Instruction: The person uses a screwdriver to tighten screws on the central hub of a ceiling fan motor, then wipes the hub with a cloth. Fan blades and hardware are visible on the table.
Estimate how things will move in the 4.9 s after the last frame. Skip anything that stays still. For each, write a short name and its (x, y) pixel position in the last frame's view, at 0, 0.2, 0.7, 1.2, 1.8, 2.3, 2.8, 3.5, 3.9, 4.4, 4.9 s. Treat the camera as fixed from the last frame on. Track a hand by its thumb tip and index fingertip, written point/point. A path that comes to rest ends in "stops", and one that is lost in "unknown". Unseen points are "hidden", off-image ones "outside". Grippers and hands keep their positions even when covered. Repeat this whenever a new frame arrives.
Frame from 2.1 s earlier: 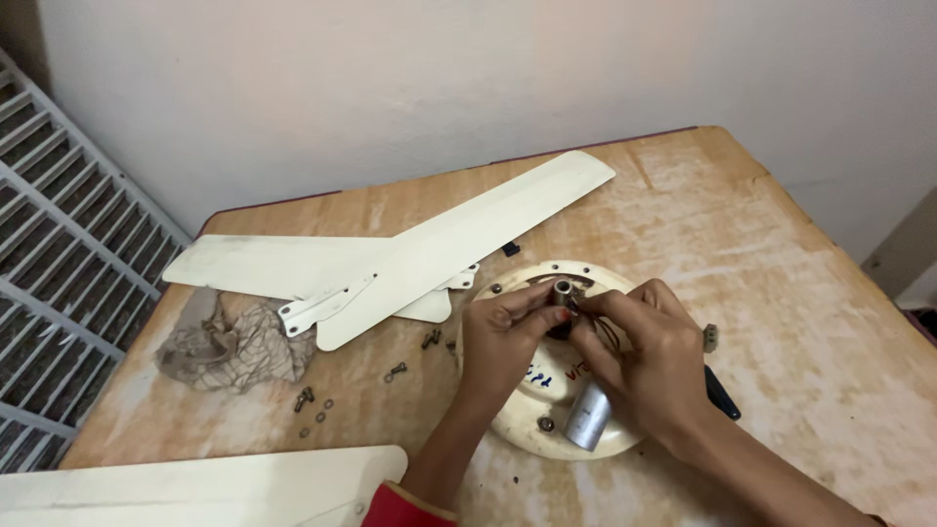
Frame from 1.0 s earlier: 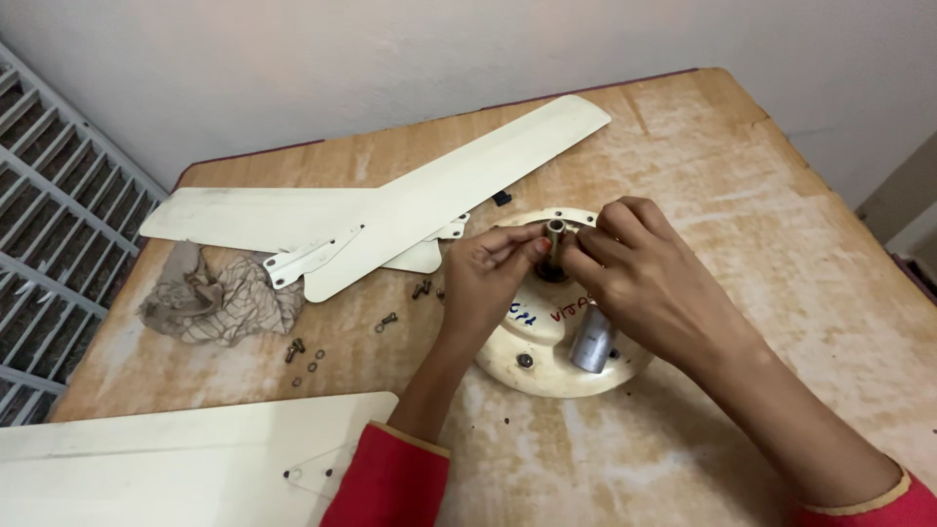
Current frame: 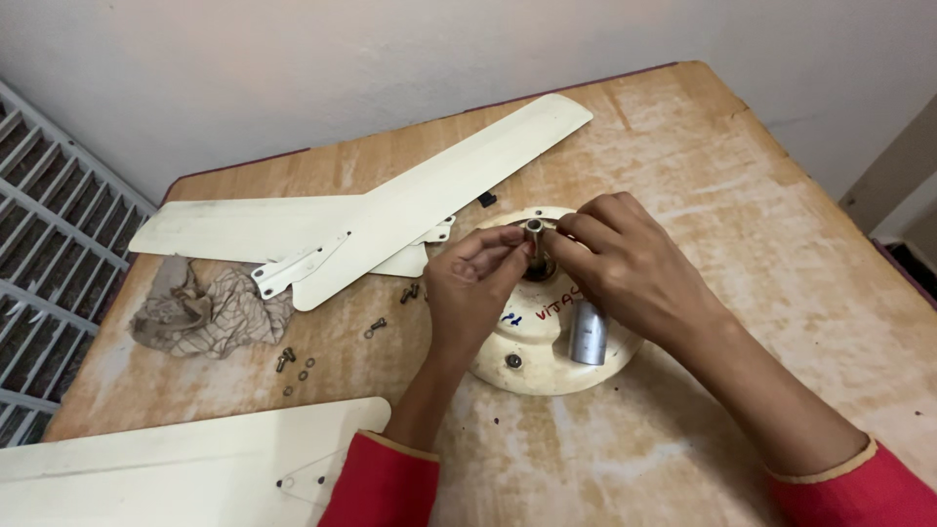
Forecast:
black-handled screwdriver: (685, 310) (685, 310) (685, 310) (685, 310) (685, 310) (685, 310) (685, 310) (685, 310) (685, 310) (682, 306) (753, 155)
silver cylindrical capacitor with wires: (589, 334) (584, 334) (585, 340) (595, 336) (602, 335) (616, 335) (624, 326) (623, 342) stops
right hand: (568, 261)/(552, 239) (562, 262)/(553, 242) (563, 247)/(554, 232) (558, 256)/(562, 240) (568, 244)/(564, 223) (565, 260)/(558, 233) (564, 238)/(555, 223) (563, 266)/(555, 245) (627, 203)/(617, 204) (678, 310)/(698, 297) (764, 172)/(786, 150)

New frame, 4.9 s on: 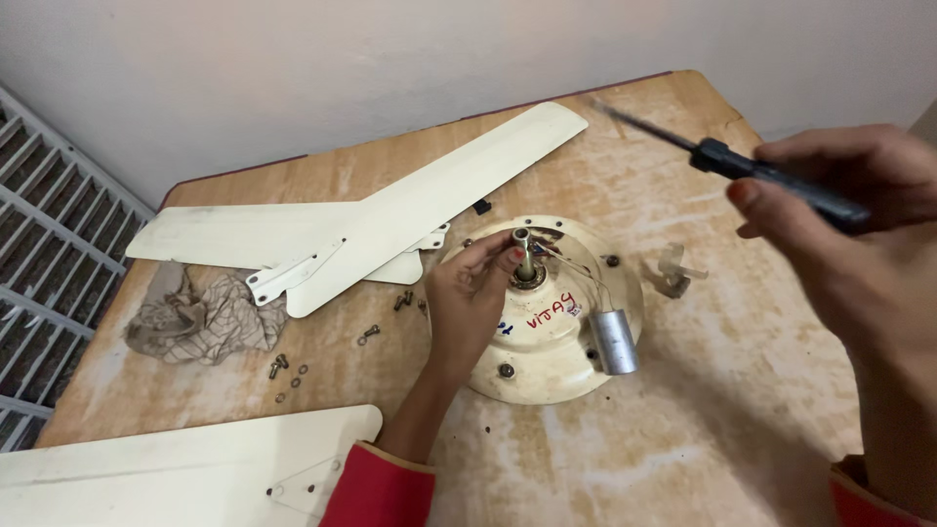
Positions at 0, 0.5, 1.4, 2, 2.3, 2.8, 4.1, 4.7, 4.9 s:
black-handled screwdriver: (732, 164) (660, 231) (637, 242) (635, 249) (652, 235) (588, 226) (570, 221) stops
silver cylindrical capacitor with wires: (615, 341) (615, 341) (615, 341) (615, 341) (615, 341) (616, 343) (623, 355) (591, 376) (591, 374)
right hand: (749, 179)/(771, 157) (675, 224)/(672, 220) (655, 246)/(651, 235) (645, 267)/(646, 244) (661, 237)/(658, 230) (570, 269)/(581, 243) (555, 260)/(570, 230) (548, 259)/(564, 225) (553, 256)/(561, 219)

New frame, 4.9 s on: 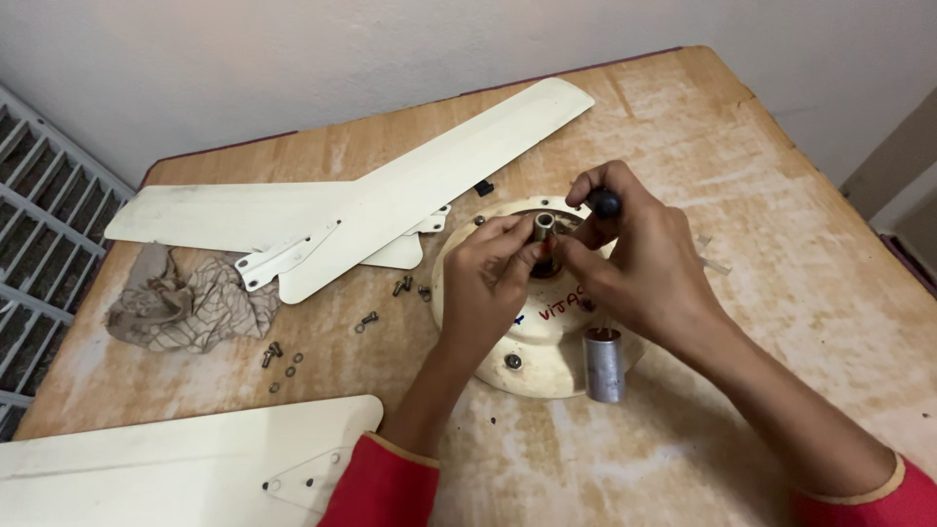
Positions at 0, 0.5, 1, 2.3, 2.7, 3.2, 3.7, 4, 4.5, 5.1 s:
black-handled screwdriver: (602, 203) (596, 199) (629, 99) (556, 120) (555, 127) (550, 140) (562, 123) (552, 128) stops
silver cylindrical capacitor with wires: (605, 366) (597, 358) (601, 351) (601, 351) (601, 351) (601, 351) (601, 351) (601, 351) (600, 353) (568, 367)
left hand: (536, 245)/(537, 215) (527, 247)/(530, 215) (534, 244)/(529, 222) (534, 244)/(539, 218) (541, 246)/(542, 222) (545, 241)/(540, 213) (539, 238)/(541, 215) (513, 240)/(496, 210) (565, 266)/(567, 255) (552, 280)/(548, 259)
right hand: (568, 242)/(576, 203) (553, 231)/(580, 213) (667, 44)/(619, 92) (545, 84)/(545, 120) (545, 97)/(551, 134) (539, 109)/(547, 147) (555, 75)/(543, 110) (539, 95)/(544, 128) stops

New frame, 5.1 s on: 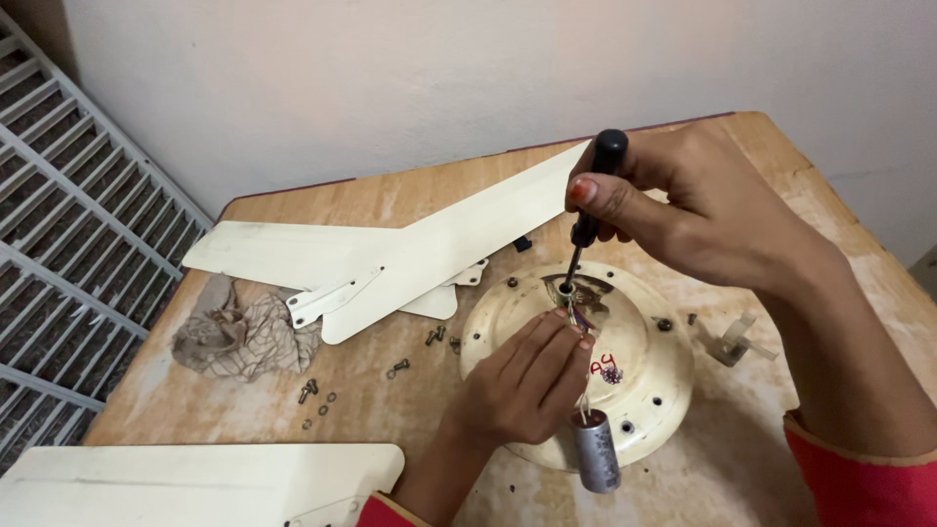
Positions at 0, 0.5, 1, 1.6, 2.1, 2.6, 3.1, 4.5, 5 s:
black-handled screwdriver: (590, 217) (590, 218) (590, 218) (585, 223) (578, 224) (583, 230) (569, 245) (593, 220) (608, 219)
silver cylindrical capacitor with wires: (594, 451) (575, 428) (564, 413) (567, 408) (571, 402) (575, 397) (575, 398) (569, 394) (559, 408)
left hand: (583, 357)/(579, 335) (566, 344)/(573, 325) (554, 338)/(558, 313) (556, 324)/(557, 306) (562, 318)/(558, 299) (564, 315)/(556, 309) (571, 314)/(560, 309) (558, 327)/(574, 297) (538, 321)/(574, 302)
right hand: (571, 187)/(579, 214) (574, 192)/(584, 217) (570, 194)/(584, 218) (568, 197)/(581, 214) (553, 195)/(597, 226) (565, 219)/(612, 233) (538, 230)/(601, 256) (580, 167)/(635, 211) (606, 187)/(603, 145)

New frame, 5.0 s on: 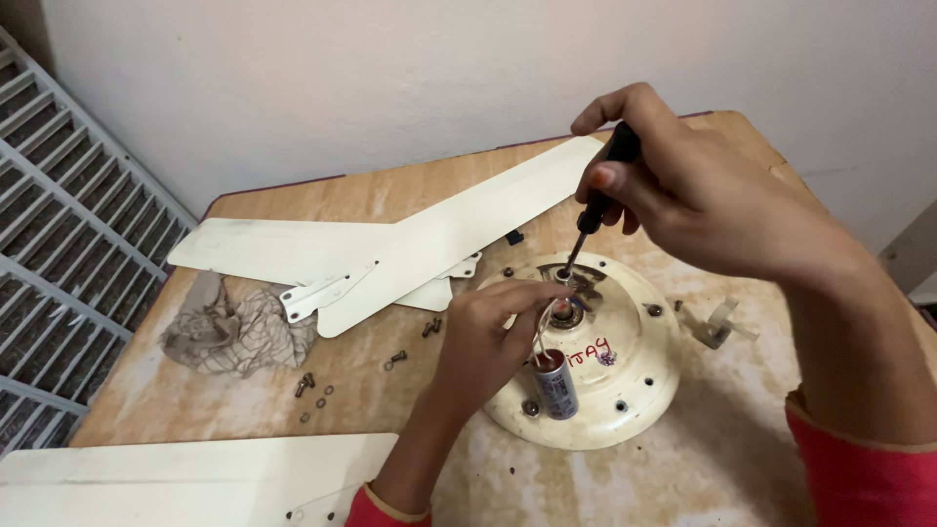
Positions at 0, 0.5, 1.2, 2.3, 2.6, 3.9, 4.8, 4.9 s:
black-handled screwdriver: (599, 202) (598, 171) (571, 190) (560, 203) (568, 197) (568, 218) (578, 225) (580, 222)
silver cylindrical capacitor with wires: (555, 385) (566, 363) (565, 360) (558, 364) (559, 363) (575, 362) (561, 361) (561, 361)
left hand: (532, 305)/(566, 285) (543, 292)/(553, 274) (541, 289)/(552, 277) (534, 290)/(554, 279) (535, 290)/(554, 279) (550, 293)/(557, 280) (540, 296)/(549, 279) (540, 295)/(551, 276)
right hand: (597, 170)/(593, 131) (594, 137)/(611, 86) (563, 153)/(550, 99) (569, 175)/(538, 123) (566, 165)/(562, 113) (566, 186)/(549, 159) (589, 198)/(549, 167) (576, 197)/(548, 170)

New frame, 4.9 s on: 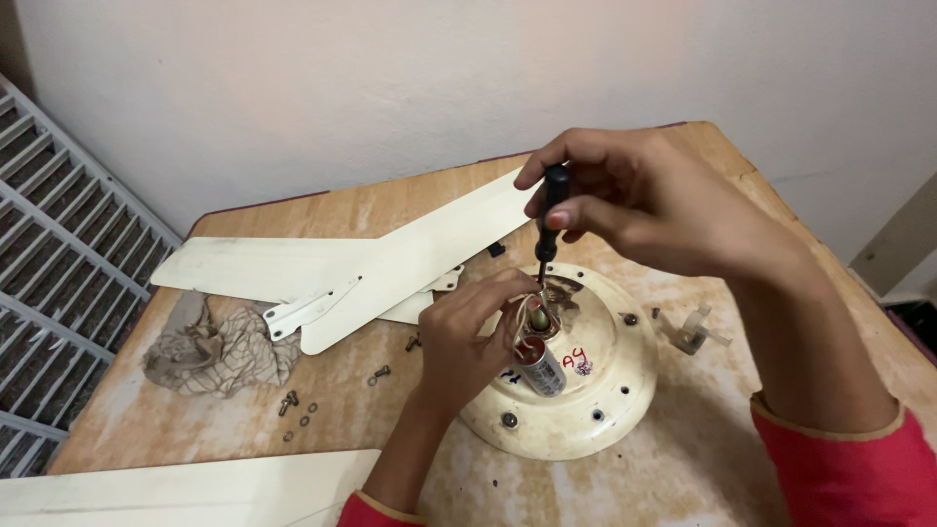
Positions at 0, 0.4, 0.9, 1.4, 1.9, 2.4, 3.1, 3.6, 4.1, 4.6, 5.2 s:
black-handled screwdriver: (549, 233) (545, 240) (542, 243) (566, 197) (563, 199) (550, 217) (522, 234) (539, 220) (534, 227) (536, 236) (540, 243)
right hand: (545, 209)/(518, 183) (530, 235)/(547, 205) (531, 239)/(555, 215) (562, 167)/(569, 142) (565, 173)/(578, 149) (549, 193)/(554, 162) (516, 224)/(511, 202) (530, 201)/(544, 179) (508, 213)/(547, 195) (543, 209)/(504, 183) (521, 229)/(543, 197)

